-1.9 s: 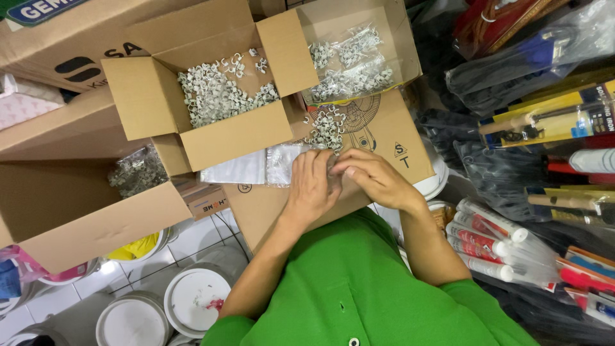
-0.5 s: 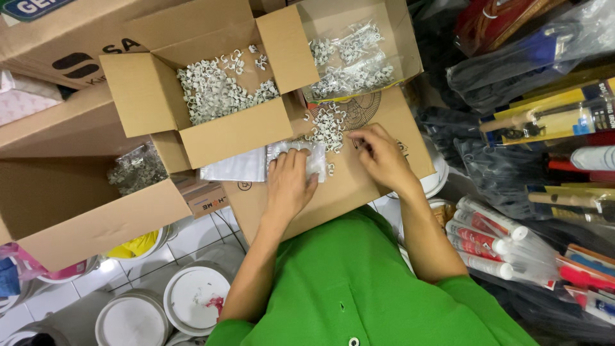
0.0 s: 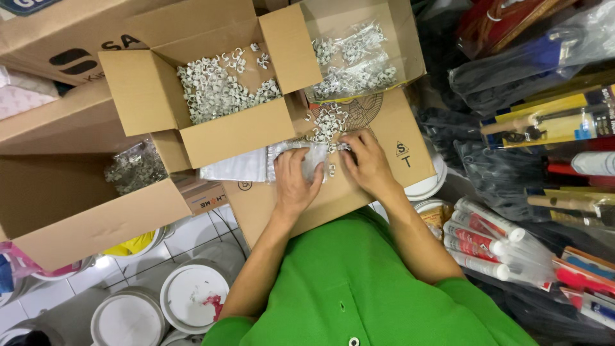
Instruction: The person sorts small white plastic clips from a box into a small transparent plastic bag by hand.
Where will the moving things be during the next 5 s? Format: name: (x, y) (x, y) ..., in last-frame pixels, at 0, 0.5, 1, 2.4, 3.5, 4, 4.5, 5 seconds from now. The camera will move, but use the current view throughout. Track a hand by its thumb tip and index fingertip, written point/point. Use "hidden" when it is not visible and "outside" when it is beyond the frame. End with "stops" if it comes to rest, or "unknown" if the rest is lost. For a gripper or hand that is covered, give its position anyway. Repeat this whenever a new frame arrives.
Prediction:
small white plastic clips: (343, 146) (346, 148) (355, 149) (323, 168) hidden hidden hidden hidden
small white plastic clips: hidden hidden hidden hidden (350, 141) (353, 137) (362, 140) (333, 151)
right hand: (342, 152)/(341, 139) (350, 155)/(348, 139) (355, 156)/(353, 142) (325, 172)/(329, 164) (346, 149)/(350, 130) (358, 145)/(359, 131) (359, 142)/(359, 134) (334, 150)/(336, 142)

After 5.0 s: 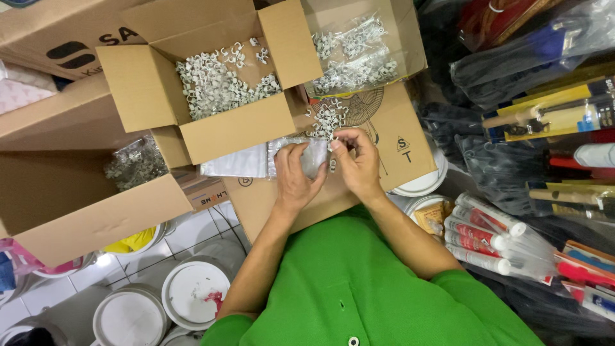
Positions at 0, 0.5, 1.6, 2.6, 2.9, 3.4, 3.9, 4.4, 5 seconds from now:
small white plastic clips: (333, 145) (321, 162) hidden hidden hidden hidden hidden hidden hidden
small white plastic clips: hidden hidden hidden hidden (354, 133) (349, 134) (334, 148) hidden hidden
right hand: (334, 144)/(337, 136) (324, 163)/(323, 156) (361, 133)/(362, 127) (333, 153)/(330, 143) (369, 131)/(365, 126) (348, 139)/(348, 131) (341, 152)/(340, 142) (353, 127)/(347, 118) (346, 128)/(350, 116)

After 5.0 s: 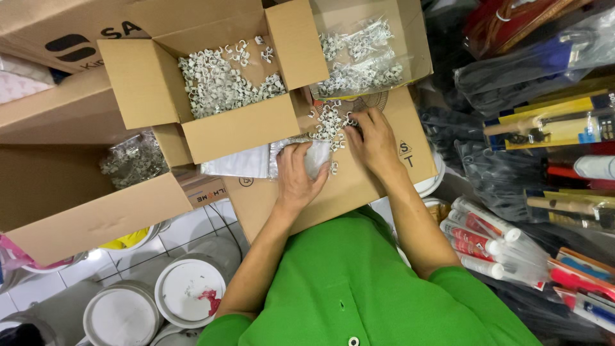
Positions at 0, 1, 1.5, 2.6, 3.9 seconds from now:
right hand: (348, 129)/(353, 116) (353, 136)/(356, 130) (325, 161)/(322, 150) (354, 131)/(352, 123) (339, 154)/(339, 137)

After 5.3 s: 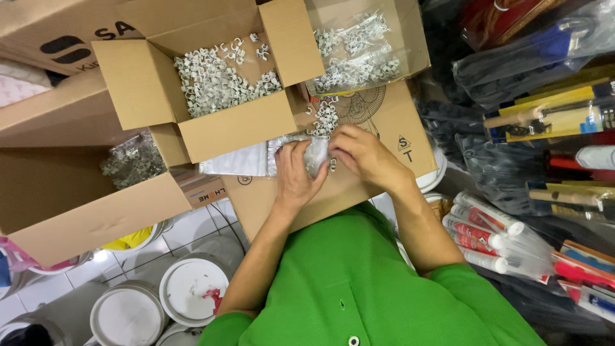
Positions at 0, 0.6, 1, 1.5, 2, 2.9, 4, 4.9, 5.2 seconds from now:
small transparent plastic bag: (315, 156) (314, 154) (315, 154) (314, 156) (314, 154) (313, 157) (332, 151) (345, 130) (355, 124)
small white plastic clips: hidden (336, 143) (338, 139) (323, 147) hidden hidden hidden hidden hidden
left hand: (326, 162)/(308, 140) (323, 160)/(305, 139) (324, 161)/(305, 139) (325, 162)/(306, 139) (323, 160)/(304, 139) (325, 160)/(305, 138) (314, 150)/(318, 149) (325, 143)/(312, 125) (345, 142)/(343, 124)
right hand: (335, 156)/(333, 149) (346, 149)/(339, 136) (339, 144)/(339, 135) (330, 156)/(323, 144) (346, 162)/(337, 152) (326, 154)/(318, 141) (345, 168)/(372, 124) (368, 136)/(362, 132) (374, 136)/(368, 116)

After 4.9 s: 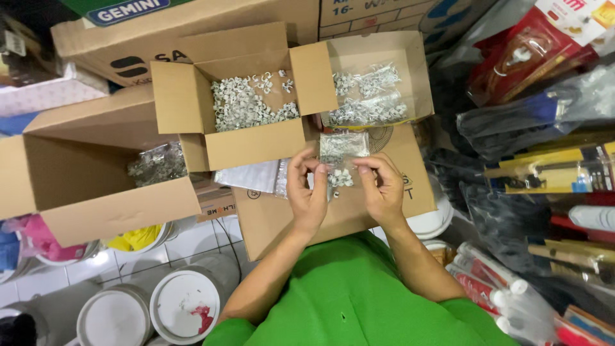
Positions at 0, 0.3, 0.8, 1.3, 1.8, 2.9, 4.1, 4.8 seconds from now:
small transparent plastic bag: (342, 159) (350, 154) (373, 163) (374, 160) (349, 180) (362, 159) (366, 77) (362, 83)
left hand: (322, 168)/(312, 151) (340, 169)/(340, 153) (359, 159)/(358, 159) (360, 155)/(363, 155) (339, 168)/(340, 171) (349, 147)/(349, 154) (357, 82)/(360, 65) (377, 133)/(378, 115)
right hand: (362, 167)/(357, 163) (367, 167)/(363, 148) (389, 155)/(389, 153) (390, 152)/(387, 149) (368, 169)/(370, 162) (368, 162)/(380, 153) (378, 81)/(373, 67) (392, 113)/(391, 100)

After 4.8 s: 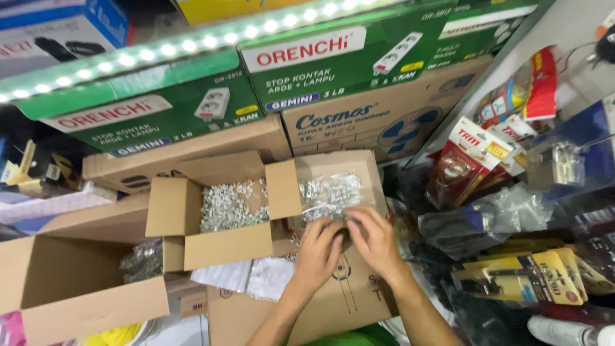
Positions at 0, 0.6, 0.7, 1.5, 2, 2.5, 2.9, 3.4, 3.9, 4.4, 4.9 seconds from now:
small transparent plastic bag: hidden (287, 264) (287, 264) (283, 273) (324, 271) (338, 285) (302, 308) (292, 307) (289, 315) (287, 328) (296, 312)
left hand: (339, 240)/(339, 224) (282, 281)/(277, 263) (279, 280)/(274, 261) (283, 297)/(267, 269) (300, 297)/(279, 269) (296, 286)/(287, 262) (294, 316)/(292, 305) (282, 300)/(284, 299) (282, 301)/(283, 302) (287, 308)/(288, 306) (294, 303)/(292, 300)
right hand: (351, 223)/(349, 212) (327, 269)/(324, 261) (323, 272)/(321, 263) (296, 275)/(299, 272) (334, 273)/(337, 272) (343, 287)/(346, 279) (309, 311)/(314, 290) (296, 312)/(306, 298) (292, 335)/(291, 314) (304, 325)/(288, 325) (302, 317)/(294, 313)

